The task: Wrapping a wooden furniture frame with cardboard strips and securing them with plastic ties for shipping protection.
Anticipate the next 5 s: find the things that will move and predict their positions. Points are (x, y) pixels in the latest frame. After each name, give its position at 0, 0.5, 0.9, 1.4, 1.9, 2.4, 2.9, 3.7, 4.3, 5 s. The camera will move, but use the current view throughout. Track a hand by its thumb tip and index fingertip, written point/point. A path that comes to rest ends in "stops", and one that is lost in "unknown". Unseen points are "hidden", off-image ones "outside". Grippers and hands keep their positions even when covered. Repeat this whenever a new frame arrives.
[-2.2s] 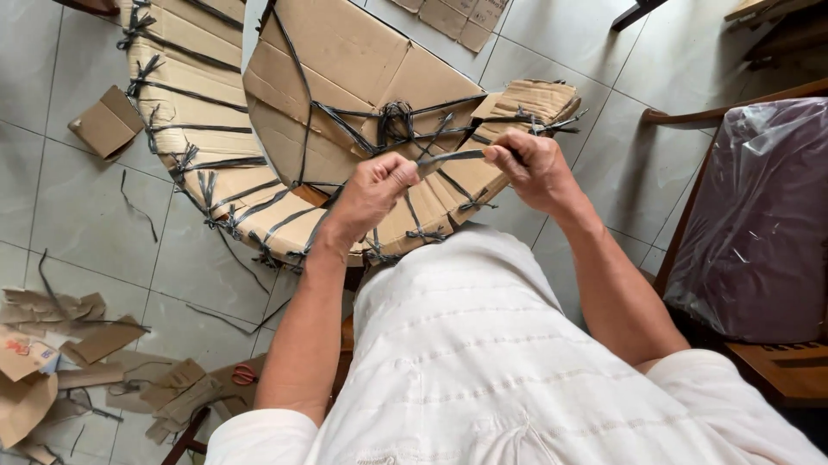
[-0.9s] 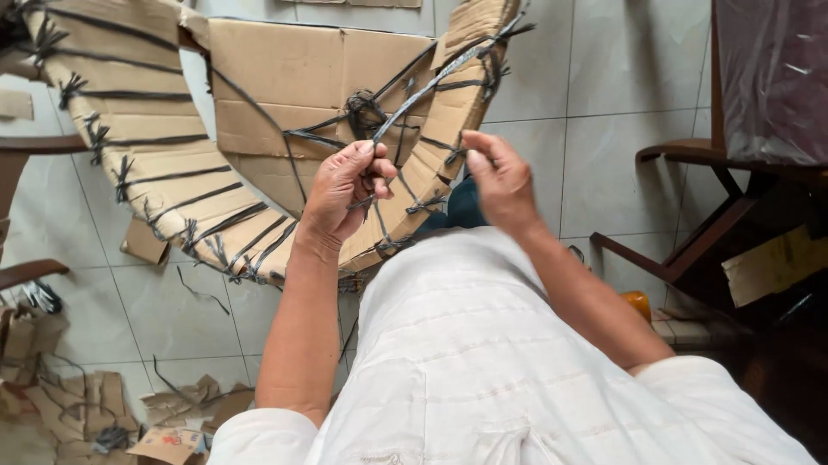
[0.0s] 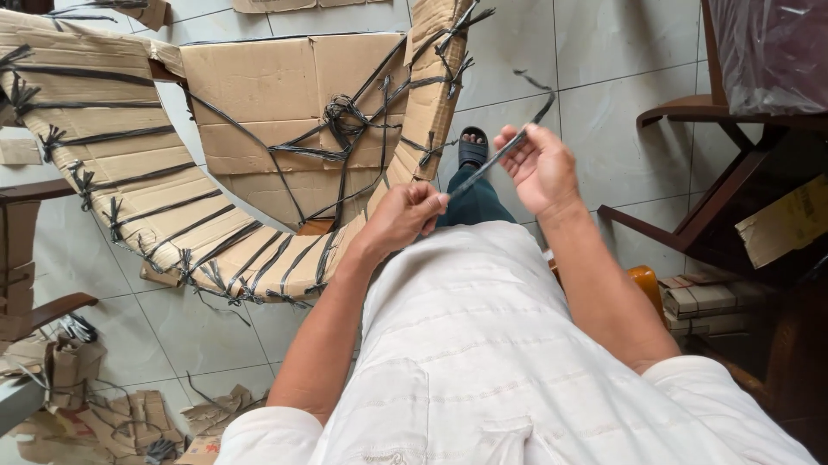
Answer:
black plastic tie: (494, 159) (523, 189) (531, 194) (660, 175) (640, 151) (485, 138) (473, 141) (453, 146) (403, 107) (468, 115)
left hand: (448, 197)/(444, 214) (380, 262)/(366, 279) (366, 263)/(354, 283) (383, 206)/(379, 221) (391, 180)/(389, 190) (380, 173)/(377, 181) (388, 134)/(392, 140) (400, 121)/(401, 124) (332, 88)/(339, 90) (438, 93)/(444, 89)
right hand: (529, 124)/(523, 131) (697, 80)/(679, 76) (725, 81)/(703, 82) (739, 100)/(718, 107) (684, 104)/(673, 108) (485, 137)/(483, 139) (413, 143)/(402, 141) (430, 118)/(427, 127) (465, 125)/(458, 139) (492, 136)/(491, 140)

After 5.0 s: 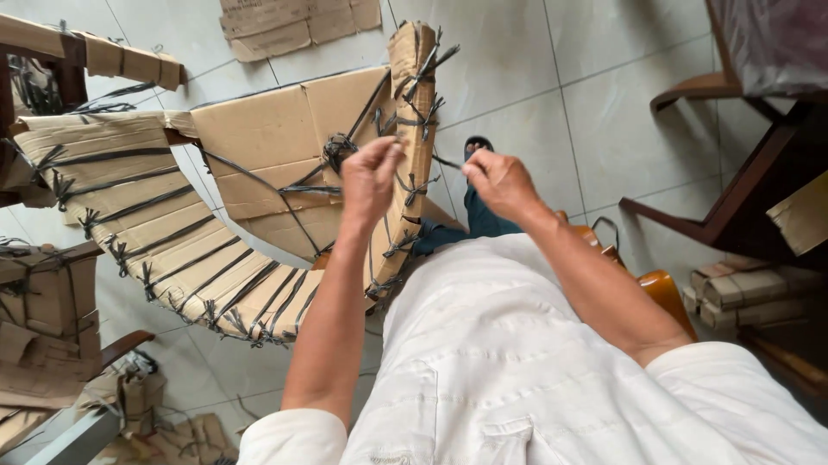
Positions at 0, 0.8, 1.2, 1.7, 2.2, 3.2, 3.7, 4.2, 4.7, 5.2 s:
black plastic tie: (437, 158) (433, 147) (436, 147) (425, 151) (420, 147) (418, 165) stops
left hand: (400, 145)/(407, 140) (438, 156)/(439, 167) (431, 154)/(434, 153) (425, 153)/(428, 162) (422, 142)/(418, 162) (402, 148)/(401, 125) (428, 179)/(416, 168) (417, 164)/(420, 180) (408, 149)/(420, 154) (406, 168)/(407, 170)
right hand: (467, 171)/(467, 174) (440, 140)/(434, 138) (461, 131)/(460, 140) (438, 168)/(425, 133) (430, 165)/(431, 152) (423, 167)/(417, 170) (423, 161)/(420, 164) (425, 158)/(424, 160) (429, 159)/(429, 161) (445, 161)/(445, 164)

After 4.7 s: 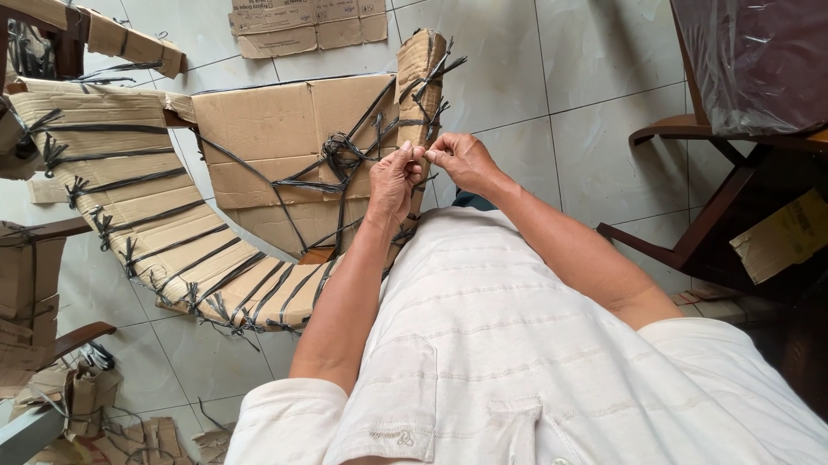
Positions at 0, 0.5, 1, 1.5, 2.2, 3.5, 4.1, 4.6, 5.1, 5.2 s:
left hand: (411, 142)/(421, 148) (405, 163)/(405, 165) (414, 150)/(415, 162) (431, 160)/(434, 153) (426, 154)/(424, 154) (424, 147)/(421, 144) (420, 158)/(405, 130) (413, 158)/(408, 124) (423, 161)/(420, 156) (426, 163)/(420, 157)
right hand: (429, 154)/(429, 156) (444, 159)/(443, 162) (469, 164)/(470, 170) (439, 150)/(440, 154) (479, 99)/(438, 117) (421, 148)/(420, 141) (427, 147)/(421, 143) (426, 151)/(423, 150) stops

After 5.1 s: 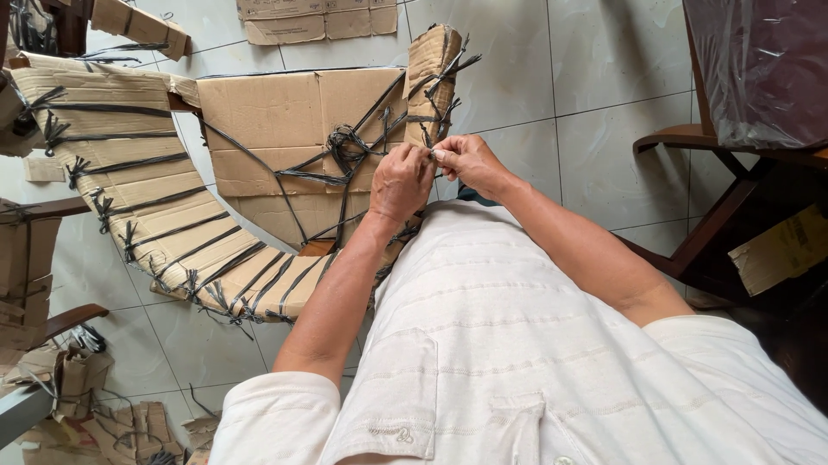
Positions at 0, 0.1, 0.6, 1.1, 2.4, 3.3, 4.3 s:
black plastic tie: (430, 151) (429, 151) (431, 153) (408, 164) stops
black plastic tie: (386, 130) (386, 130) (386, 130) (386, 130) (386, 130) (395, 144) (327, 120)
left hand: (432, 161)/(429, 155) (434, 163)/(429, 156) (429, 162)/(424, 164) (399, 182)/(383, 164) (342, 252)/(341, 250) (329, 256)/(328, 259) (334, 253)/(330, 256)
right hand: (434, 153)/(433, 156) (433, 152)/(433, 155) (437, 151)/(439, 153) (487, 152)/(485, 155) (475, 200)/(472, 199) (376, 125)/(379, 120) (286, 129)/(280, 124)

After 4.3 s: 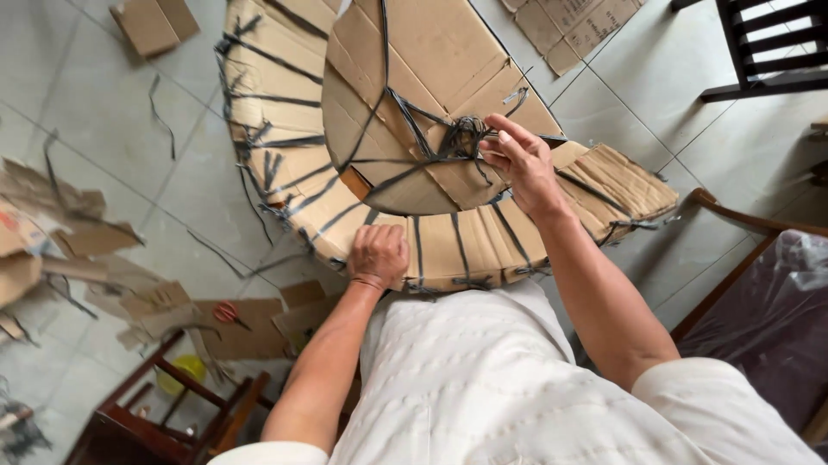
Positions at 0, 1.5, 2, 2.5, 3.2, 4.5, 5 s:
black plastic tie: (498, 129) (478, 265) (464, 252) (438, 272) (410, 291) (388, 225) (404, 205)
left hand: (402, 238)/(398, 238) (370, 190)/(380, 189) (490, 269)/(498, 249) (427, 254)/(418, 254) (439, 285)/(408, 294) (421, 229)/(412, 232) (430, 208)/(428, 212)
right hand: (501, 135)/(492, 116) (597, 336)/(605, 331) (473, 312)/(475, 281) (441, 308)/(439, 301) (442, 354)/(440, 347) (430, 265)/(429, 263) (407, 264)/(403, 265)

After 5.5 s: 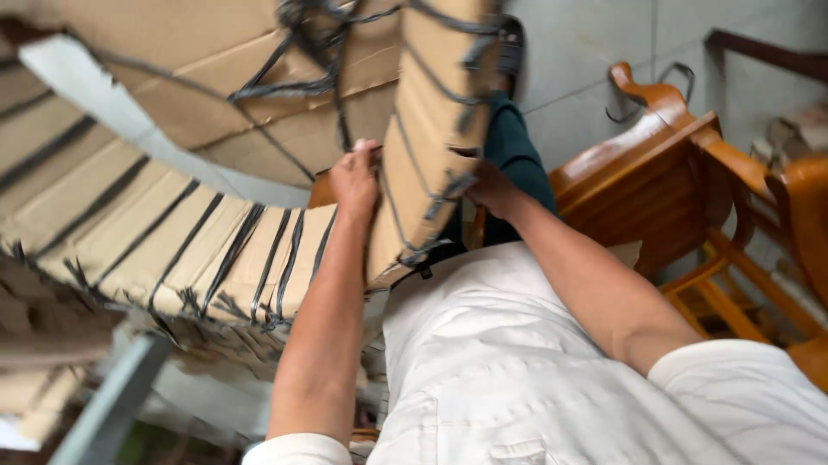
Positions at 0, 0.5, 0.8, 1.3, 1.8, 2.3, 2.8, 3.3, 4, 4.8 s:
black plastic tie: (378, 155) (418, 181) (434, 175) (425, 202) (440, 242) (423, 248) (421, 241) (430, 238) (434, 231) (429, 224)
left hand: (366, 140)/(376, 144) (351, 157)/(361, 158) (303, 150)/(322, 151) (312, 186)/(334, 194) (433, 229)/(440, 220) (434, 250)/(432, 251) (423, 221)/(432, 233) (435, 228)/(441, 227) (437, 216)/(437, 221) (431, 210)/(422, 227)
right hand: (451, 172)/(447, 177) (481, 201)/(469, 207) (494, 203)/(484, 206) (502, 215)/(492, 216) (455, 265)/(461, 270) (430, 268)/(435, 268) (442, 255)/(427, 238) (448, 240)/(447, 242) (453, 249)/(447, 234) (434, 234)/(443, 240)

